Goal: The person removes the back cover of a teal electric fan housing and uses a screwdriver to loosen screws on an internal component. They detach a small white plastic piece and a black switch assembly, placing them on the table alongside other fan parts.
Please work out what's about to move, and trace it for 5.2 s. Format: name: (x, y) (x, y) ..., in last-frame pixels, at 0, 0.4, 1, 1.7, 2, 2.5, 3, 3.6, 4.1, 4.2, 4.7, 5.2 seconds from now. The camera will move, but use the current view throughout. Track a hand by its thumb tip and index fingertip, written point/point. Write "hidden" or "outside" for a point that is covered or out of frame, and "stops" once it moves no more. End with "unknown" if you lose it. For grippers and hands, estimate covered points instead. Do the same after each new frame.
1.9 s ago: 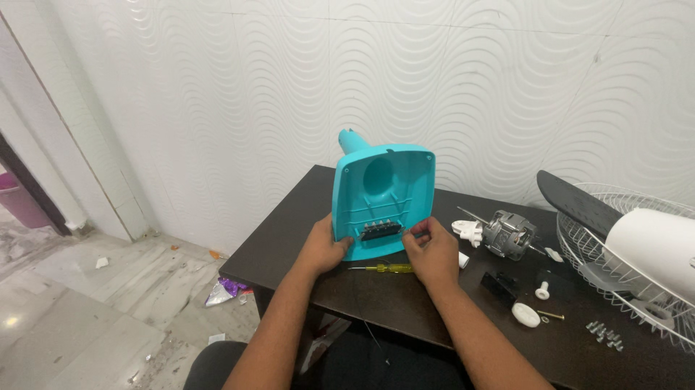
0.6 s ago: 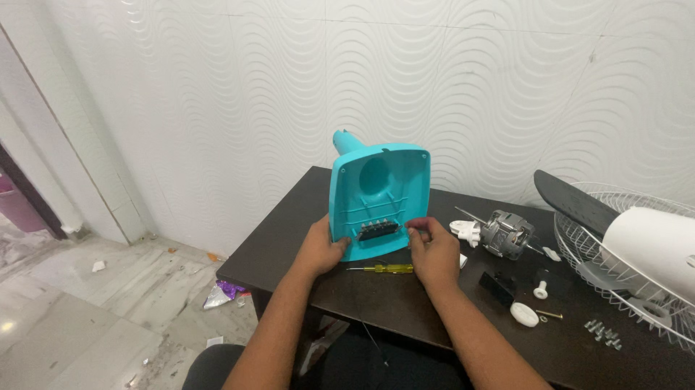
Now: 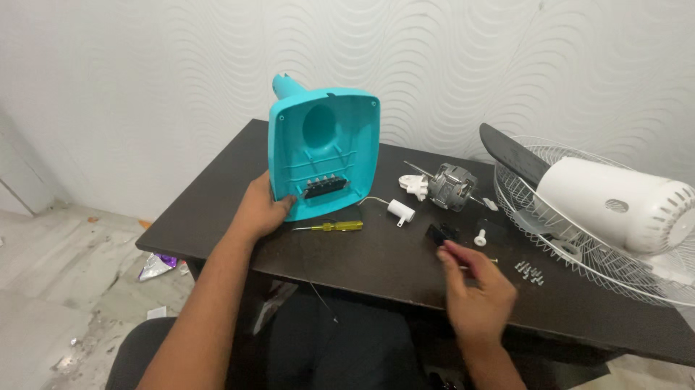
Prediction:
right hand: (444, 252)/(450, 241) (527, 290)/(534, 284) (529, 310)/(530, 301) (518, 307)/(521, 291) (515, 300)/(517, 286) (508, 295)/(507, 286) unknown

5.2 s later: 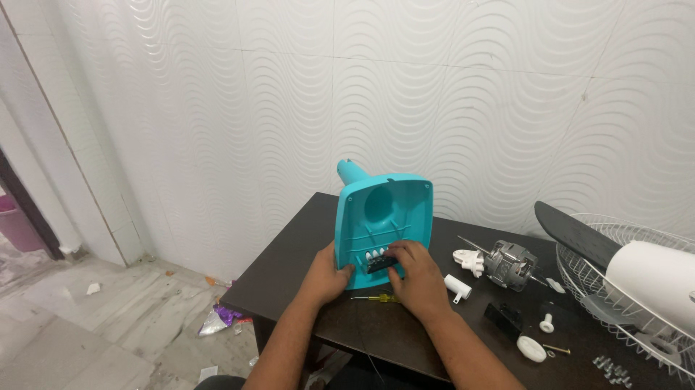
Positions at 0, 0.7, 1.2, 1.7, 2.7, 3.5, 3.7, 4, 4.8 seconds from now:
teal plastic fan base: (382, 229) (373, 225) (371, 224) (374, 228) (367, 223) stops
left hand: (351, 267)/(352, 243) (349, 265)/(344, 239) (350, 266)/(344, 244) (350, 271)/(346, 249) (359, 247)/(332, 222) (367, 264)/(369, 234) (369, 268)/(371, 237) (365, 264)/(367, 243) (366, 265)/(368, 242)
right hand: (390, 271)/(389, 254) (387, 268)/(391, 250) (387, 267)/(395, 244) (387, 267)/(399, 239) (392, 262)/(401, 241) (379, 267)/(396, 248) stops

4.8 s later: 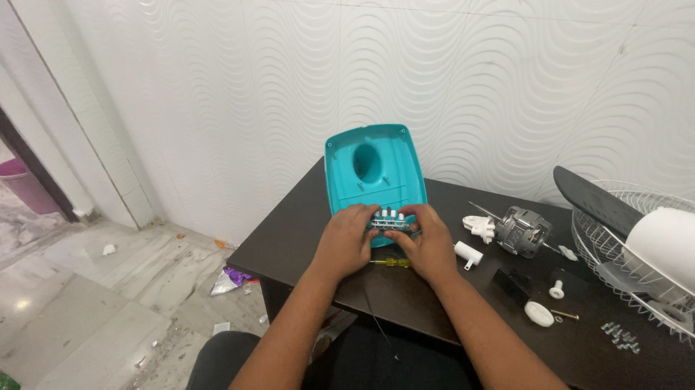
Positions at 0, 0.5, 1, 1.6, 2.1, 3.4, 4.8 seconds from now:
right hand: (385, 234)/(403, 213) (383, 241)/(396, 211) (385, 240)/(398, 216) (383, 245)/(394, 216) (384, 245)/(392, 218) (385, 243)/(394, 215) (393, 223)/(396, 216)

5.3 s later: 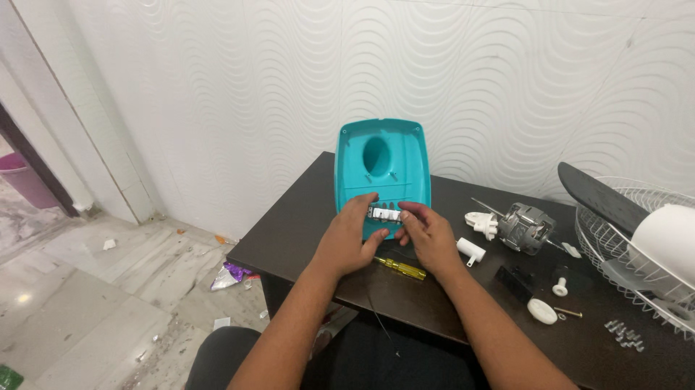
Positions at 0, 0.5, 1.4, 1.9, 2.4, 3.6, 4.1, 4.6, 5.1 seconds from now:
right hand: (404, 214)/(399, 207) (389, 237)/(398, 206) stops

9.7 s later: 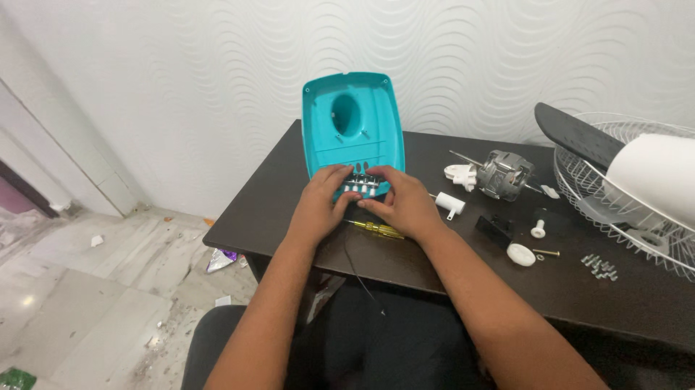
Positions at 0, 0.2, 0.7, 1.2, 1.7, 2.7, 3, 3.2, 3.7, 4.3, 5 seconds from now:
right hand: (362, 206)/(371, 173) (361, 198)/(372, 173) (362, 200)/(375, 176) (366, 197)/(377, 173) (363, 196)/(379, 175) (367, 195)/(375, 169) (368, 193)/(377, 167) (372, 193)/(381, 167) stops

